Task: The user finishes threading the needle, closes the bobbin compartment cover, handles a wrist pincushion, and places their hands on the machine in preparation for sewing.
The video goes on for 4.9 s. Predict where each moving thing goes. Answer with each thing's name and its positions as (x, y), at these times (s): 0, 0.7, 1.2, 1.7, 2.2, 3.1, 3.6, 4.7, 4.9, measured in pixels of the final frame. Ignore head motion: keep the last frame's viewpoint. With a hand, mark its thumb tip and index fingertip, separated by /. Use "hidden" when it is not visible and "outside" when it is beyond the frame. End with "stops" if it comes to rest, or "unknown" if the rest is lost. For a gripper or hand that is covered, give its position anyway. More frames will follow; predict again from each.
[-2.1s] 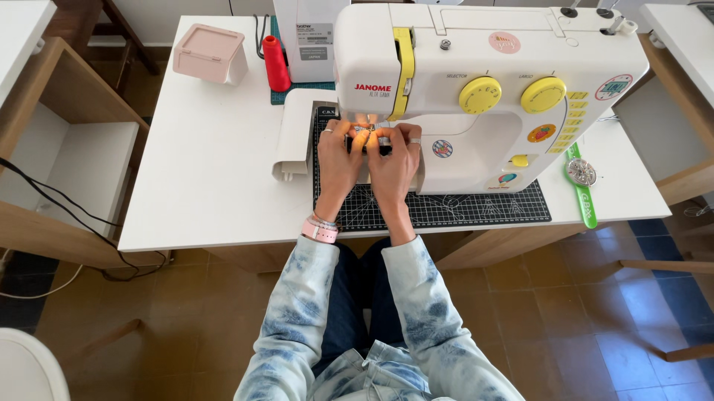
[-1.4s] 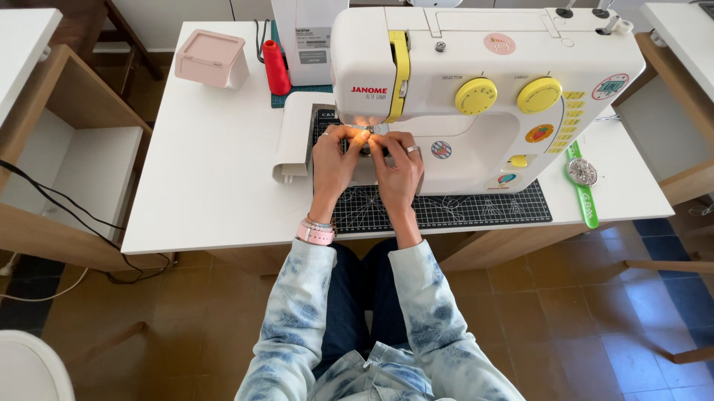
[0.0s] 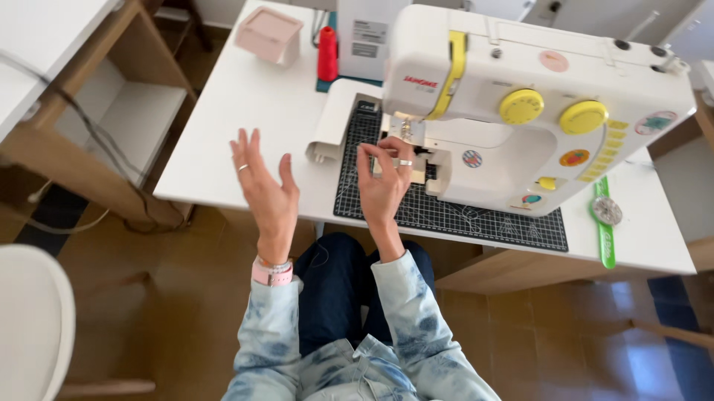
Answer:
thin white sewing thread: (364, 147) (412, 145) (448, 145) (413, 130) (407, 128) stops
left hand: (286, 157)/(256, 129) (361, 155)/(344, 124) (245, 344)/(339, 371) (394, 173)/(399, 162) (392, 128)/(398, 122) (396, 127)/(399, 122) (396, 124)/(401, 128) stops
right hand: (362, 146)/(363, 146) (413, 147)/(412, 145) (452, 148)/(451, 147) (414, 133)/(415, 133) stops

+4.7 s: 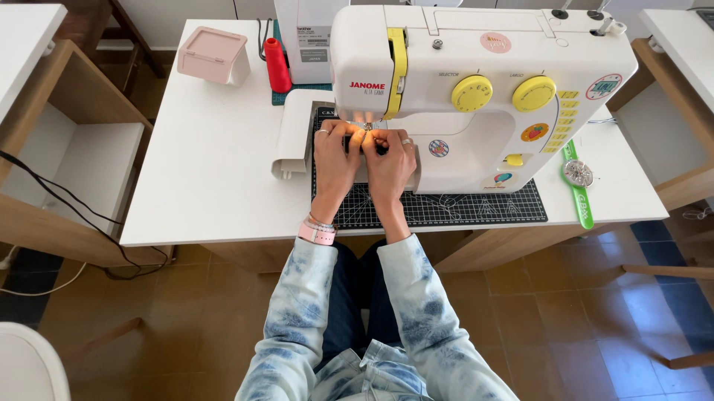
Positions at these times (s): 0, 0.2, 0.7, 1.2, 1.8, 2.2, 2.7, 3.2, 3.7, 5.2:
left hand: (358, 131)/(358, 137) (359, 131)/(359, 138) (359, 130)/(359, 136) (352, 127)/(359, 128) (359, 130)/(356, 127) (362, 127)/(357, 127) (364, 127)/(354, 124) (364, 127)/(355, 127) (363, 125)/(355, 127) (349, 125)/(350, 124)
right hand: (371, 136)/(374, 137) (371, 136)/(375, 137) (370, 136)/(374, 136) (371, 134)/(374, 133) (369, 134)/(374, 133) (370, 133)/(374, 132) (371, 133)/(373, 127) stops

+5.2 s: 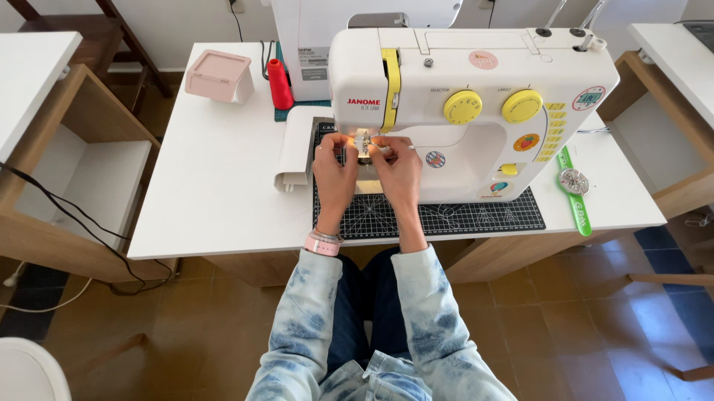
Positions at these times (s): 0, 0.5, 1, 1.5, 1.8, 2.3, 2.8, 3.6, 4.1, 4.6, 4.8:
left hand: (348, 144)/(349, 143) (356, 150)/(354, 149) (353, 153)/(353, 156) (337, 126)/(338, 123) (329, 85)/(330, 91) (337, 67)/(338, 71) (331, 80)/(328, 74) (333, 132)/(333, 111) (373, 103)/(380, 75) (360, 93)/(372, 62) (340, 100)/(352, 72)
right hand: (373, 150)/(374, 142) (379, 144)/(380, 143) (388, 147)/(394, 138) (390, 157)/(390, 142) (380, 160)/(377, 146) (565, 125)/(546, 124) (596, 48)/(600, 98) (618, 54)/(570, 78) (595, 84)/(590, 64) (621, 47)/(584, 76) (601, 64)/(577, 56)

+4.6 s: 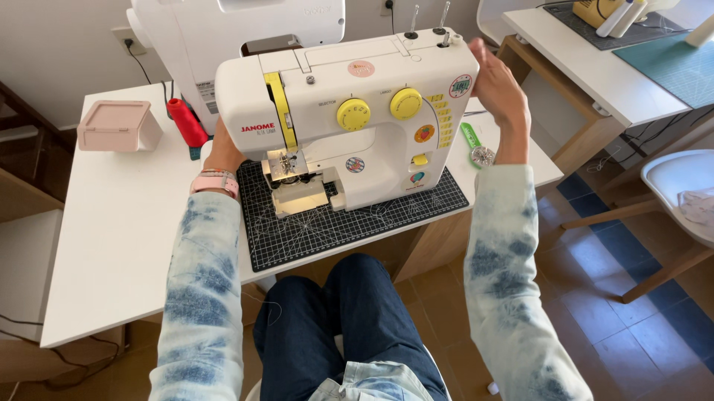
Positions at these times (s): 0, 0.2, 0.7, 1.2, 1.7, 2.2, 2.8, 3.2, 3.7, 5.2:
thin white sewing thread: hidden hidden (278, 194) (309, 219) (319, 216) (303, 211) (271, 201) (296, 238) (279, 204) (276, 163)
left hand: (265, 120)/(268, 88) (248, 130)/(253, 100) (270, 209)/(267, 209) (325, 247)/(327, 249) (353, 272)/(350, 268) (292, 185)/(301, 181) (238, 199)/(256, 201) (303, 211)/(314, 205) (267, 200)/(274, 196) (249, 130)/(248, 131)
right hand: (477, 40)/(460, 68) (469, 56)/(450, 52) (464, 82)/(470, 65) (363, 181)/(349, 174) (285, 172)/(294, 175) (309, 240)/(310, 243) (295, 207)/(283, 207) (295, 265)/(284, 263) (300, 204)/(287, 210) (299, 209)/(299, 200)

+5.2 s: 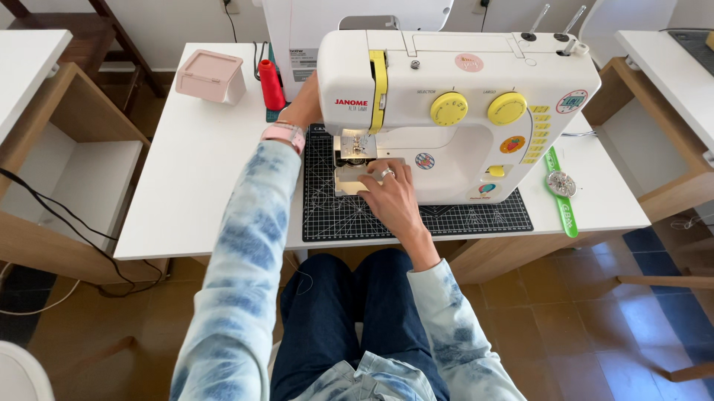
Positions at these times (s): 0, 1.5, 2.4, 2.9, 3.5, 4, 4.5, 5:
white "Be Happy" extension table: (282, 154) (282, 154) (285, 156) (286, 157) (259, 130) (279, 130) (303, 168) (340, 199)
white hinged bobbin compartment cover: (351, 183) (351, 173) (353, 172) (357, 166) stops
left hand: (329, 103)/(329, 103) (348, 106)/(343, 82) (327, 100)/(322, 92) (301, 118)/(302, 114) (236, 87)/(230, 93) (271, 103)/(265, 109) (292, 141)/(280, 137) (315, 164)/(292, 162)
right hand: (360, 188)/(362, 179) (376, 162)/(370, 167) (353, 179)/(340, 174) (266, 231)/(290, 196) (338, 198)/(364, 173) (245, 210)/(251, 181) (301, 242)/(307, 205) (331, 271)/(322, 257)

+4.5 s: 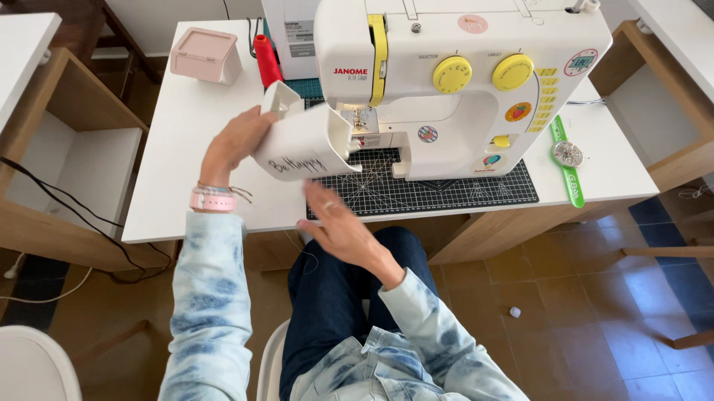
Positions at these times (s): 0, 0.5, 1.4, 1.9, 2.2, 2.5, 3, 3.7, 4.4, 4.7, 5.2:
white "Be Happy" extension table: (301, 143) (341, 177) (355, 162) (356, 156) stops
left hand: (289, 118)/(277, 115) (314, 143)/(292, 142) (343, 109)/(356, 86) (334, 104)/(311, 103) (346, 117)/(323, 108) (346, 117)/(324, 107) (326, 112)/(296, 102) (432, 225)/(434, 192) (396, 236)/(388, 205) (333, 209)/(296, 191) (372, 159)/(349, 134)
right hand: (303, 222)/(308, 185) (335, 250)/(325, 236) (390, 188)/(382, 146) (390, 179)/(386, 140) (392, 179)/(392, 143) (395, 174)/(393, 142) (492, 191)/(504, 182) (345, 249)/(337, 236) (387, 207)/(379, 197) (427, 201)/(420, 184) (389, 142)/(400, 120)

